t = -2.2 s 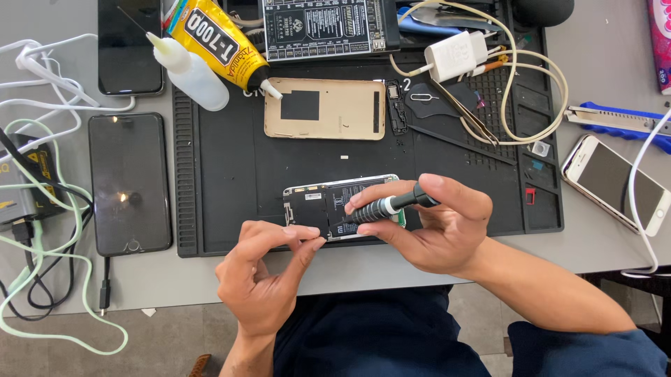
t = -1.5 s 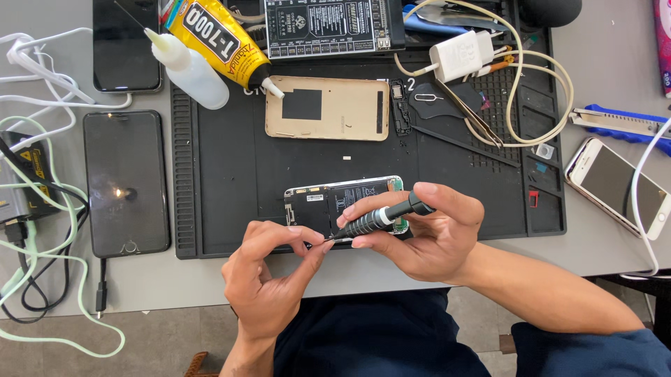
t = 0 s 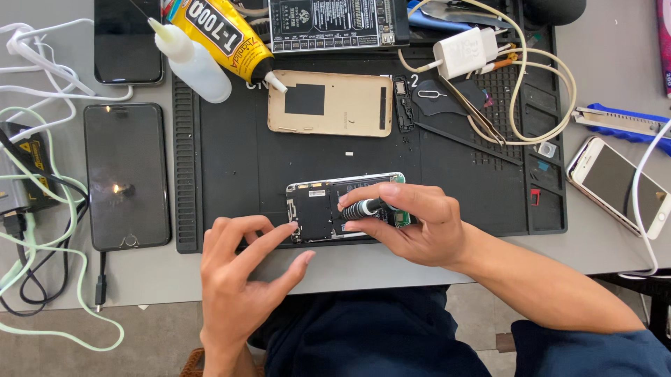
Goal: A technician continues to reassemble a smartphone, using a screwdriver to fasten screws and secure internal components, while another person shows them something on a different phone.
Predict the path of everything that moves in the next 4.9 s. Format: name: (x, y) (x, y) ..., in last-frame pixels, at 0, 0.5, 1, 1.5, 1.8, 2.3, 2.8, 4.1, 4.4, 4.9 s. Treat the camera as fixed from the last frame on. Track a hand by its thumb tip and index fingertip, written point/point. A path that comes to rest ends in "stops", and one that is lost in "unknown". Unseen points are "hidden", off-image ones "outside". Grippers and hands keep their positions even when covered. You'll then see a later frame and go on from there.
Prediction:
black and silver precision screwdriver: (369, 207) (354, 216) (344, 225) (335, 231) (330, 228) (331, 226) (330, 229) hidden hidden hidden
right hand: (352, 227)/(381, 193) (339, 235)/(363, 199) (333, 263)/(347, 219) (331, 243)/(331, 232) (329, 241)/(328, 232) (332, 247)/(330, 222) (325, 244)/(332, 225) (326, 245)/(320, 238) (340, 240)/(320, 242) (335, 246)/(314, 249)

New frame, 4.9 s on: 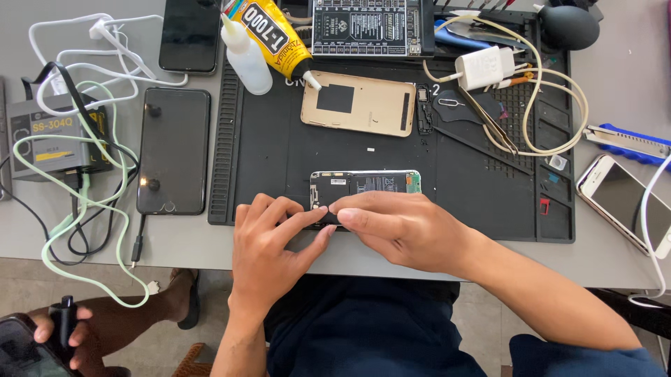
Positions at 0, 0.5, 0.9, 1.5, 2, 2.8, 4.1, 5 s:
black and silver precision screwdriver: hidden hidden (358, 223) (358, 222) (365, 221) (372, 218) (369, 220) (367, 206)
right hand: (354, 224)/(338, 215) (353, 229)/(338, 220) (355, 230)/(361, 222) (354, 227)/(368, 222) (360, 227)/(377, 220) (367, 223)/(386, 216) (366, 228)/(384, 217) (355, 222)/(382, 196)

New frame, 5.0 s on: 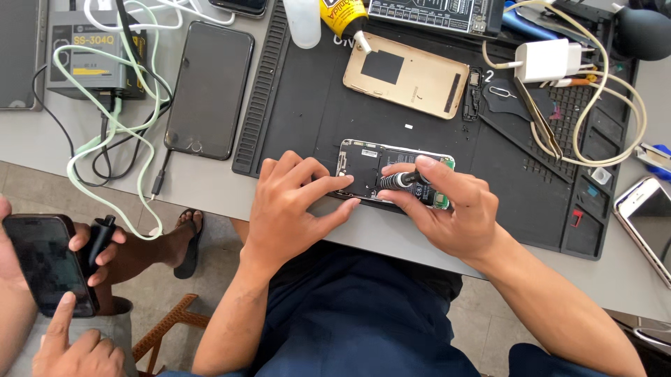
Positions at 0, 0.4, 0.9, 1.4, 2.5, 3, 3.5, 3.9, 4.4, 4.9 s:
black and silver precision screwdriver: (403, 180) (397, 180) (390, 185) (382, 190) (389, 185) stops
right hand: (384, 196)/(425, 170) (378, 195)/(413, 165) (379, 201)/(375, 189) (373, 198)/(390, 181) (381, 193)/(405, 178) (383, 192)/(407, 180) (382, 192)/(407, 180) stops

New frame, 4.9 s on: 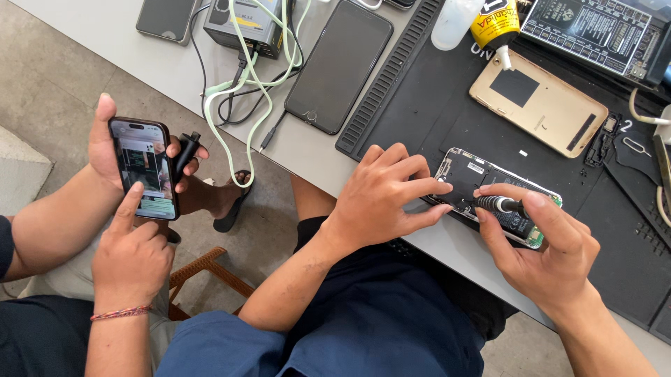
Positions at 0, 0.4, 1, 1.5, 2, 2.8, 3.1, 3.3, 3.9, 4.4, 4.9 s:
black and silver precision screwdriver: (500, 204) (499, 204) (499, 204) (498, 205) (498, 202) (492, 205) (492, 205) (493, 205) (529, 204) (533, 209) (560, 232)
left hand: (451, 204)/(447, 188) (451, 204)/(447, 188) (451, 205)/(445, 190) (450, 204)/(445, 191) (452, 206)/(447, 190) (450, 207)/(445, 191) (450, 207)/(445, 191) (451, 207)/(445, 191) (420, 121)/(419, 102) (424, 109)/(420, 116) (475, 202)/(468, 199)
right hand: (482, 209)/(529, 202) (482, 209)/(529, 202) (483, 207)/(530, 202) (481, 211)/(530, 202) (485, 207)/(524, 194) (477, 209)/(518, 198) (478, 210)/(520, 201) (479, 210)/(520, 201) (502, 208)/(574, 212) (503, 211)/(577, 216) (514, 233)/(619, 263)

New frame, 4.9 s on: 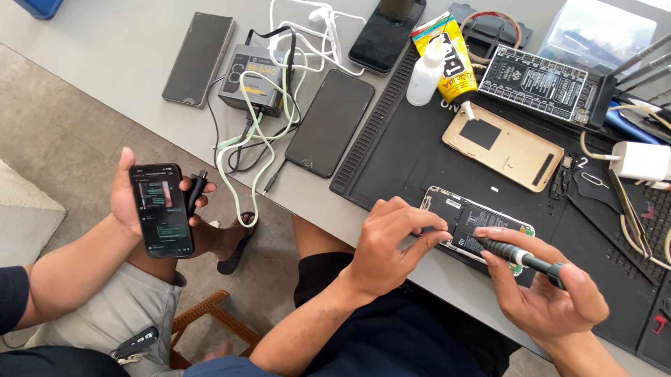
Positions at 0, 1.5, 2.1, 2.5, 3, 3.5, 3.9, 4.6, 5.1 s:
black and silver precision screwdriver: (517, 256) (510, 264) (508, 264) (506, 264) (505, 264) (504, 264) (505, 264) (496, 260) (501, 256)
left hand: (448, 233)/(441, 230) (447, 237)/(444, 235) (441, 232)/(446, 238) (438, 232)/(445, 238) (437, 230)/(446, 237) (439, 230)/(447, 238) (443, 233)/(448, 239) (444, 230)/(443, 237) (444, 231)/(456, 234)
right hand: (485, 259)/(558, 278) (478, 263)/(543, 276) (477, 263)/(540, 275) (474, 264)/(534, 274) (475, 263)/(532, 273) (475, 264)/(533, 276) (473, 263)/(533, 275) (464, 266)/(532, 266) (466, 261)/(546, 252)

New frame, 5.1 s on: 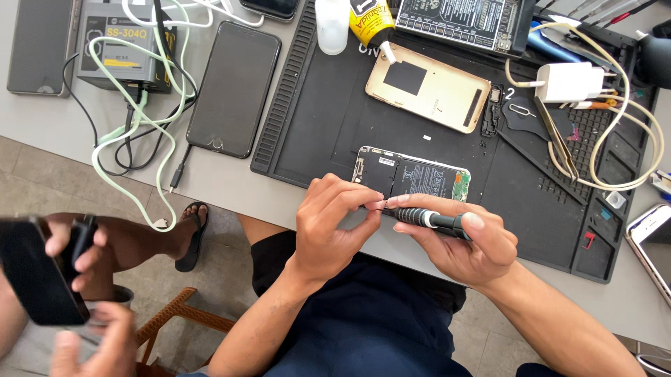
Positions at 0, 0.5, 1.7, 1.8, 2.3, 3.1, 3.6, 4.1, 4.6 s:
black and silver precision screwdriver: (426, 218) (425, 218) (428, 194) (426, 195) (419, 196) (405, 201) (397, 204) stops
left hand: (374, 196)/(383, 198) (373, 196)/(381, 198) (359, 205)/(358, 191) (346, 190)/(350, 185) (369, 197)/(369, 201) stops
right hand: (396, 227)/(465, 209) (396, 225)/(464, 209) (414, 210)/(460, 175) (411, 209)/(456, 173) (402, 206)/(438, 174) (401, 213)/(414, 193) (399, 215)/(397, 210) (396, 219)/(390, 212) (397, 220)/(397, 204)

